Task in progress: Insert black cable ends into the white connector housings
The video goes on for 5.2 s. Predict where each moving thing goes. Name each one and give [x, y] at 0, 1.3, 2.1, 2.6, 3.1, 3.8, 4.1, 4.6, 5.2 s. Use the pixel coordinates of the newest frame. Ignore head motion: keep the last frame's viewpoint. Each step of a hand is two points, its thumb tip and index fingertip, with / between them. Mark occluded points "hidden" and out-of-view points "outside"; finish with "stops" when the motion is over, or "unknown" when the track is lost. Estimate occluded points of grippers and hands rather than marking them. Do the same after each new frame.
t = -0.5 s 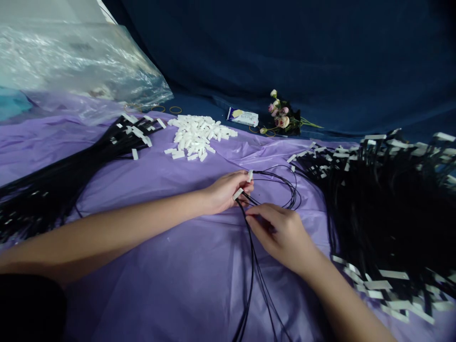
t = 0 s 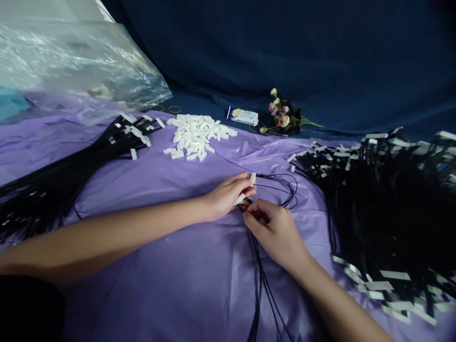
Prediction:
black cable harness with white connectors: [256, 199] [261, 212] [259, 215] [259, 217] [258, 216] [259, 215] [256, 204] [256, 199] [257, 199]
left hand: [256, 182]/[249, 188] [255, 180]/[248, 184] [256, 184]/[252, 189] [258, 186]/[252, 195] [259, 185]/[253, 195] [260, 176]/[253, 189] [250, 165]/[247, 178] stops
right hand: [247, 216]/[245, 220] [315, 186]/[308, 178] [268, 204]/[267, 209] [271, 198]/[267, 205] [267, 199]/[264, 204] [275, 198]/[274, 190] [265, 227]/[264, 236] [245, 216]/[237, 217] [245, 213]/[243, 219]

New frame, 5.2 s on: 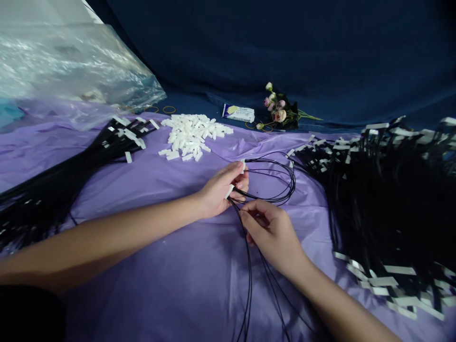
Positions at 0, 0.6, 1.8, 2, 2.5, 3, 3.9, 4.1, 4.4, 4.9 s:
black cable harness with white connectors: [253, 198] [256, 196] [254, 196] [254, 197] [253, 199] [253, 195] [257, 203] [258, 206] [256, 209] [255, 209]
left hand: [244, 161]/[245, 176] [246, 162]/[245, 176] [240, 158]/[242, 172] [239, 156]/[241, 171] [238, 155]/[241, 170] [237, 154]/[240, 169] [245, 159]/[243, 174] [248, 163]/[245, 175] stops
right hand: [242, 212]/[240, 219] [251, 210]/[247, 209] [249, 208]/[247, 218] [248, 210]/[249, 219] [239, 222]/[239, 231] [259, 209]/[255, 206] [310, 189]/[304, 182] [281, 200]/[281, 202] [280, 200]/[282, 208] [280, 197]/[281, 209]

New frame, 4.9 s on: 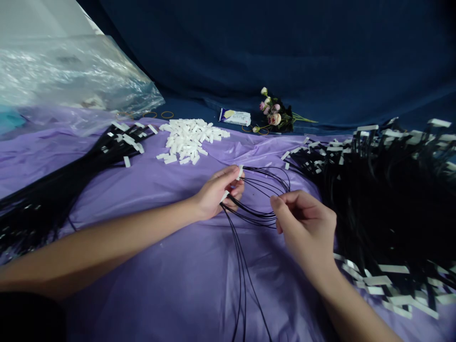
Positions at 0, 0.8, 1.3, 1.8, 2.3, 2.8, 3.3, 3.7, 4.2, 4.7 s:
left hand: [242, 166]/[242, 179] [249, 175]/[250, 187] [251, 175]/[250, 188] [248, 170]/[248, 182] [248, 169]/[249, 183] [250, 172]/[248, 184] [247, 171]/[248, 183] [246, 171]/[246, 182] [248, 173]/[249, 184] [248, 175]/[253, 185]
right hand: [273, 199]/[275, 210] [266, 196]/[262, 195] [260, 196]/[259, 195] [250, 236]/[242, 235] [245, 231]/[238, 232] [266, 191]/[265, 190] [332, 174]/[306, 172] [263, 198]/[260, 213] [261, 196]/[259, 213] [264, 198]/[263, 214]

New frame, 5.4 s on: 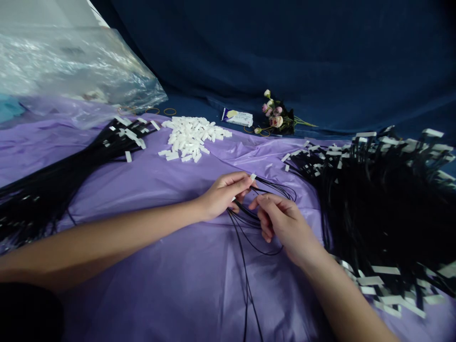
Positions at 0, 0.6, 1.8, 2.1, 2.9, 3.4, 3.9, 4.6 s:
black cable harness with white connectors: [252, 214] [251, 189] [253, 205] [253, 206] [254, 206] [256, 207] [255, 210] [254, 198]
left hand: [254, 179]/[257, 187] [233, 156]/[240, 167] [246, 166]/[243, 174] [245, 165]/[244, 176] [246, 166]/[245, 175] [249, 170]/[250, 180] [253, 176]/[256, 184] [244, 163]/[244, 174]
right hand: [257, 195]/[250, 209] [255, 224]/[245, 216] [276, 199]/[274, 194] [275, 199]/[274, 196] [274, 198]/[272, 196] [274, 195]/[272, 199] [265, 198]/[263, 198] [252, 218]/[243, 212]

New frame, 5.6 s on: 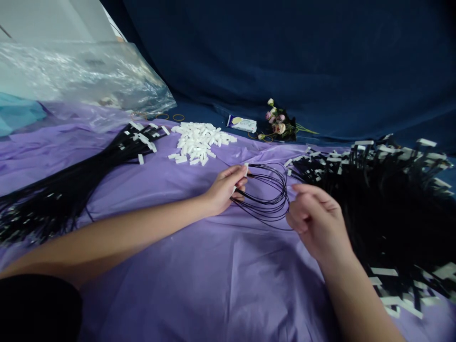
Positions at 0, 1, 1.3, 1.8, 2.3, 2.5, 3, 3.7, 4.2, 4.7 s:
black cable harness with white connectors: [265, 199] [266, 210] [262, 208] [254, 208] [266, 196] [274, 203] [310, 241] [408, 197] hidden hidden
left hand: [250, 166]/[249, 176] [256, 180]/[262, 187] [257, 178]/[259, 187] [257, 180]/[256, 189] [254, 166]/[252, 175] [259, 164]/[257, 172] [283, 244]/[286, 232] [270, 214]/[272, 188] [266, 210]/[266, 186] [260, 195]/[258, 175]
right hand: [305, 194]/[296, 193] [270, 199]/[271, 209] [269, 197]/[266, 209] [262, 198]/[256, 202] [267, 193]/[281, 175] [294, 190]/[297, 180] [441, 183]/[370, 230] [387, 182]/[406, 186] [350, 191]/[414, 176] [392, 178]/[403, 174]

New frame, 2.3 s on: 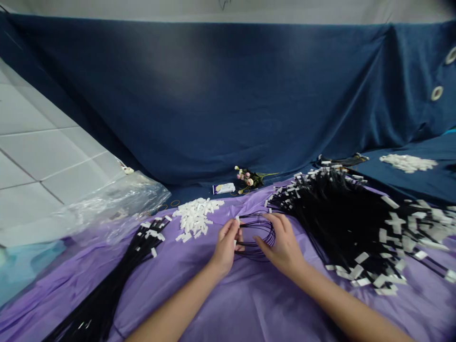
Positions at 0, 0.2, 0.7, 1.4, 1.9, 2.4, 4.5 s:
black cable harness with white connectors: [258, 237] [262, 240] [291, 255] [343, 198] hidden hidden hidden
left hand: [240, 221]/[244, 227] [240, 219]/[244, 224] [281, 269]/[282, 260] [260, 249]/[257, 230] [259, 248]/[254, 231] [252, 239]/[248, 225] [141, 246]/[153, 236]
right hand: [258, 236]/[261, 219] [267, 226]/[269, 218] [311, 197]/[308, 232] [326, 194]/[339, 190] [314, 208]/[337, 183] [330, 188]/[335, 183] unknown

